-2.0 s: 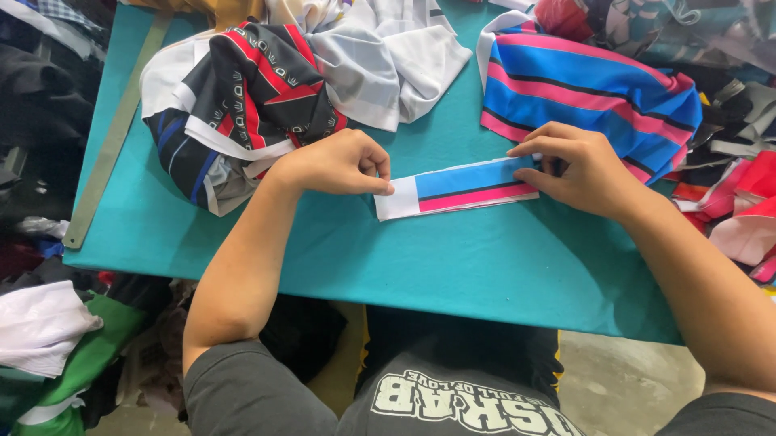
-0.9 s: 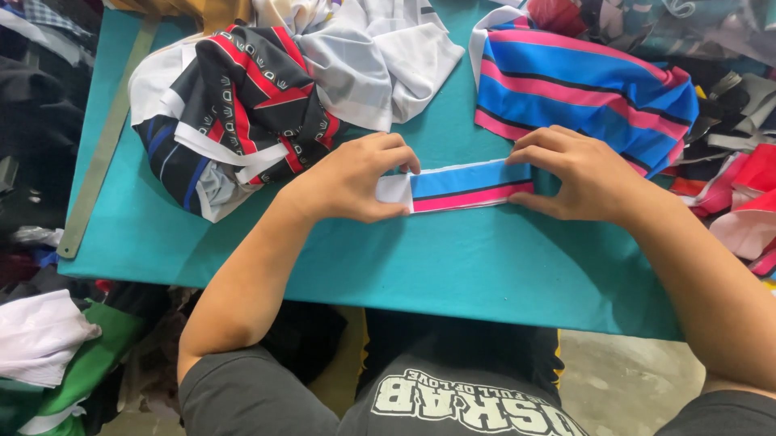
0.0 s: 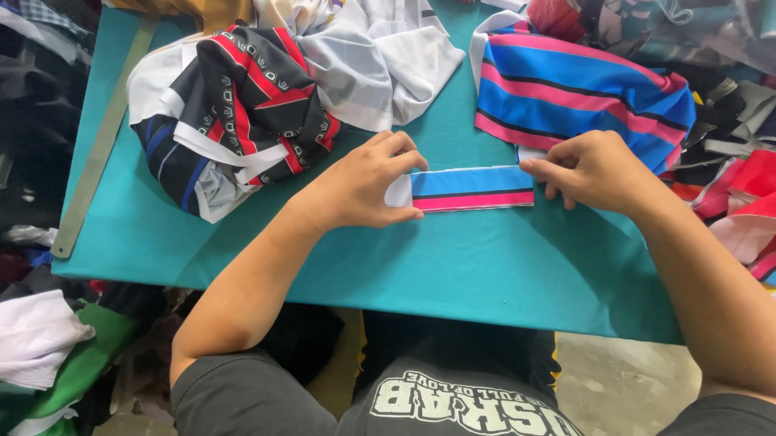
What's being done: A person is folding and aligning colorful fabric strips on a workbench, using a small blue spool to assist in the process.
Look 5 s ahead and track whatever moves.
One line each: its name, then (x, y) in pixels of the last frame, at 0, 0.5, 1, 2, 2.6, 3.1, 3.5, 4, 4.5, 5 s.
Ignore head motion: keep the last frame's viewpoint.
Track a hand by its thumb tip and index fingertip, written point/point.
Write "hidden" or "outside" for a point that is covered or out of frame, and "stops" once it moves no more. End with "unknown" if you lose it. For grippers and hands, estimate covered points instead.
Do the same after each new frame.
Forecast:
blue, black and pink striped fabric strip: (472, 189) (474, 184) (478, 187) (534, 172) (521, 176) (524, 174) (524, 175) (532, 174) (487, 189) (444, 199)
left hand: (419, 218)/(424, 173) (415, 217)/(424, 173) (461, 190)/(465, 146) (478, 193)/(457, 202) (448, 187)/(442, 177) (456, 220)/(463, 178) (448, 209)/(459, 177) (446, 199)/(456, 187) (434, 191)/(458, 173) (425, 179)/(452, 152)
right hand: (522, 166)/(546, 197) (521, 165)/(529, 170) (523, 169)/(524, 167) (580, 144)/(583, 150) (566, 158)/(573, 157) (568, 164)/(574, 156) (570, 164)/(572, 160) (582, 153)/(582, 150) (507, 169)/(505, 143) (449, 196)/(444, 162)

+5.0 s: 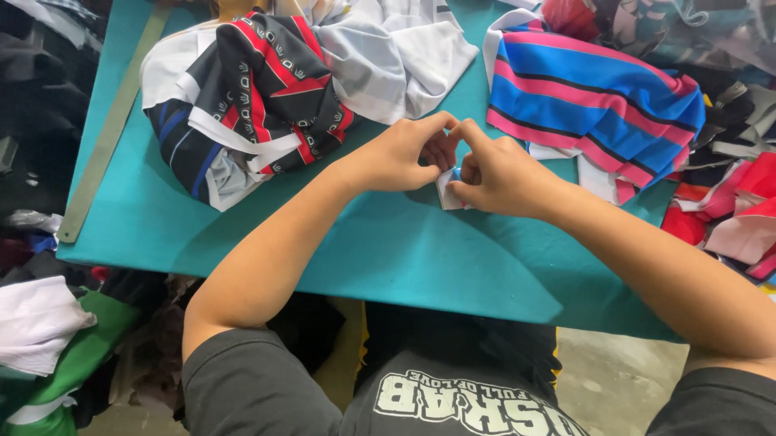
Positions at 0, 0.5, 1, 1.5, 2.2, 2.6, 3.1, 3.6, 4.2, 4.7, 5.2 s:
blue, black and pink striped fabric strip: (452, 190) (484, 184) (481, 184) (488, 187) (498, 170) (490, 172) (490, 171) (486, 166) (491, 152) (490, 154) (485, 159)
left hand: (435, 169)/(463, 143) (454, 185)/(460, 168) (456, 184)/(486, 150) (487, 192)/(495, 180) (484, 165)/(490, 154) (469, 172)/(479, 165) (465, 170)/(471, 166) (462, 161)/(469, 156) (459, 146)/(465, 141) (458, 148)/(466, 145) (450, 156)/(462, 148)
right hand: (457, 188)/(454, 153) (521, 160)/(516, 135) (510, 170)/(515, 154) (495, 192)/(521, 166) (512, 170)/(506, 174) (510, 168)/(501, 167) (510, 168)/(506, 164) (514, 160)/(496, 158) (510, 153)/(508, 145) (513, 155)/(518, 137) (517, 156)/(516, 142)

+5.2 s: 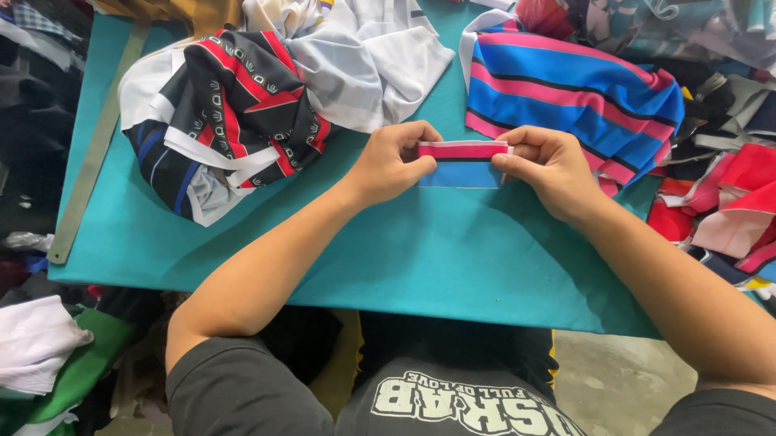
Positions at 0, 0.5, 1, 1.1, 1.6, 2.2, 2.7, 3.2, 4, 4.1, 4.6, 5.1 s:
blue, black and pink striped fabric strip: (462, 163) (462, 167) (463, 187) (462, 185) (460, 181) (458, 180) (463, 179) (474, 194) (469, 174) (469, 173) (468, 163) (480, 188)
left hand: (426, 163)/(437, 154) (427, 165)/(439, 158) (472, 180)/(484, 166) (472, 178)/(481, 164) (467, 167)/(468, 166) (472, 179)/(473, 166) (461, 176)/(462, 167) (470, 190)/(474, 192) (454, 175)/(453, 168) (453, 176)/(452, 169) (449, 164)/(452, 159) (463, 188)/(466, 189)
right hand: (494, 159)/(493, 145) (491, 165)/(488, 153) (474, 187)/(469, 173) (477, 180)/(471, 173) (483, 167)/(474, 166) (468, 184)/(463, 174) (482, 172)/(476, 167) (467, 191)/(467, 175) (497, 172)/(481, 169) (501, 172)/(482, 168) (507, 164)/(488, 163) (482, 198)/(464, 162)

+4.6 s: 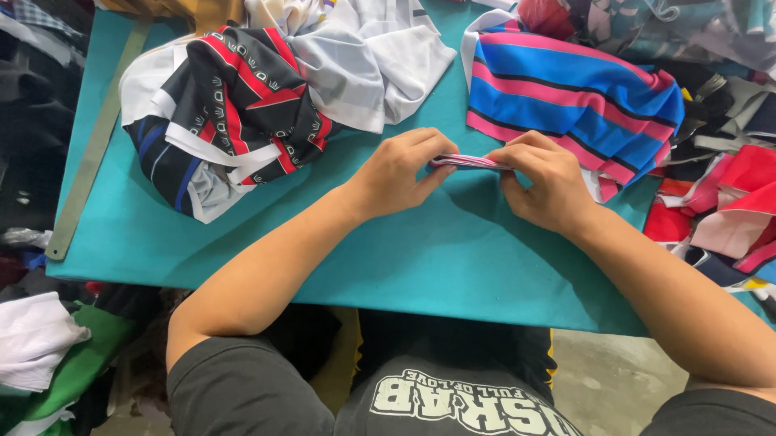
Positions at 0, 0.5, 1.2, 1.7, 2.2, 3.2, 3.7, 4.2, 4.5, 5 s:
blue, black and pink striped fabric strip: (469, 162) (480, 187) (471, 191) (469, 181) (470, 177) (482, 199) (483, 207) (484, 201) (474, 191) (462, 185)
left hand: (450, 163)/(454, 159) (464, 187)/(467, 189) (462, 170)/(461, 162) (462, 157)/(462, 148) (457, 157)/(460, 144) (463, 219)/(491, 157) (465, 232)/(483, 179) (465, 220)/(473, 177) (456, 168)/(460, 139) (463, 186)/(468, 168)
right hand: (508, 164)/(489, 163) (483, 198)/(466, 161) (469, 209)/(481, 215) (462, 205)/(469, 212) (464, 195)/(467, 203) (486, 209)/(483, 208) (486, 215)/(485, 218) (489, 212)/(488, 214) (477, 212)/(483, 217) (462, 214)/(467, 166)

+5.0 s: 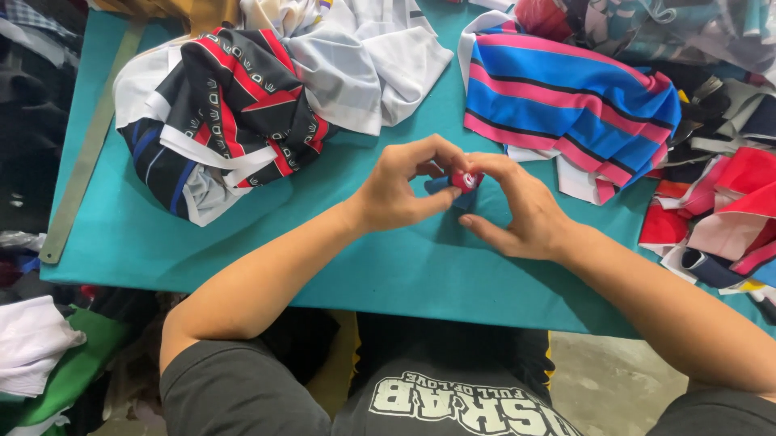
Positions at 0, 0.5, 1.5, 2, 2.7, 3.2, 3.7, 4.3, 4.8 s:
blue, black and pink striped fabric strip: (461, 187) (466, 205) (485, 178) (480, 188) (465, 193) (468, 198) stops
left hand: (461, 188)/(466, 170) (461, 191)/(464, 174) (480, 202)/(466, 201) (471, 175)/(459, 182) (464, 182)/(465, 172) (467, 182)/(468, 174) (466, 182)/(466, 166) (460, 174)/(459, 165) (455, 173)/(459, 165)
right hand: (461, 216)/(466, 168) (462, 208)/(468, 201) (480, 177)/(471, 163) (467, 190)/(460, 175) (465, 185)/(460, 188) (473, 184)/(468, 185) (478, 183)/(469, 169) (481, 182)/(469, 158) (479, 175)/(465, 168)

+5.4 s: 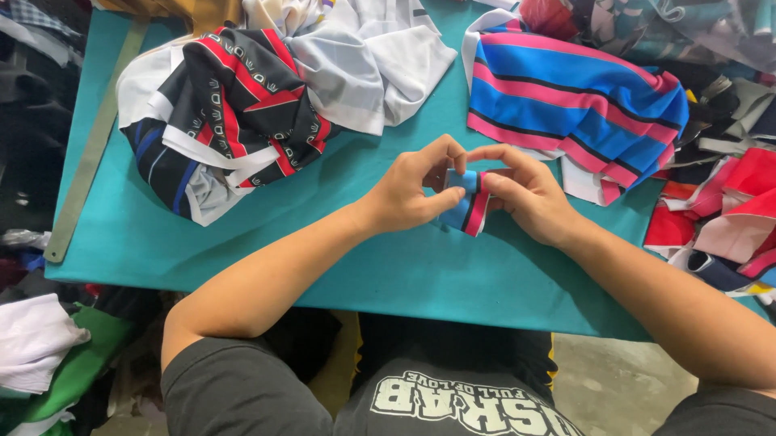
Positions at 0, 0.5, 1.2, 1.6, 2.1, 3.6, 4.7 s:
blue, black and pink striped fabric strip: (467, 200) (470, 194) (470, 188) (470, 186) (470, 187) (470, 175) (474, 167)
left hand: (462, 190)/(460, 170) (465, 182)/(470, 161) (466, 176)/(465, 163) (461, 174)/(463, 160) (467, 181)/(463, 159) (463, 180)/(467, 159) (471, 179)/(472, 157)

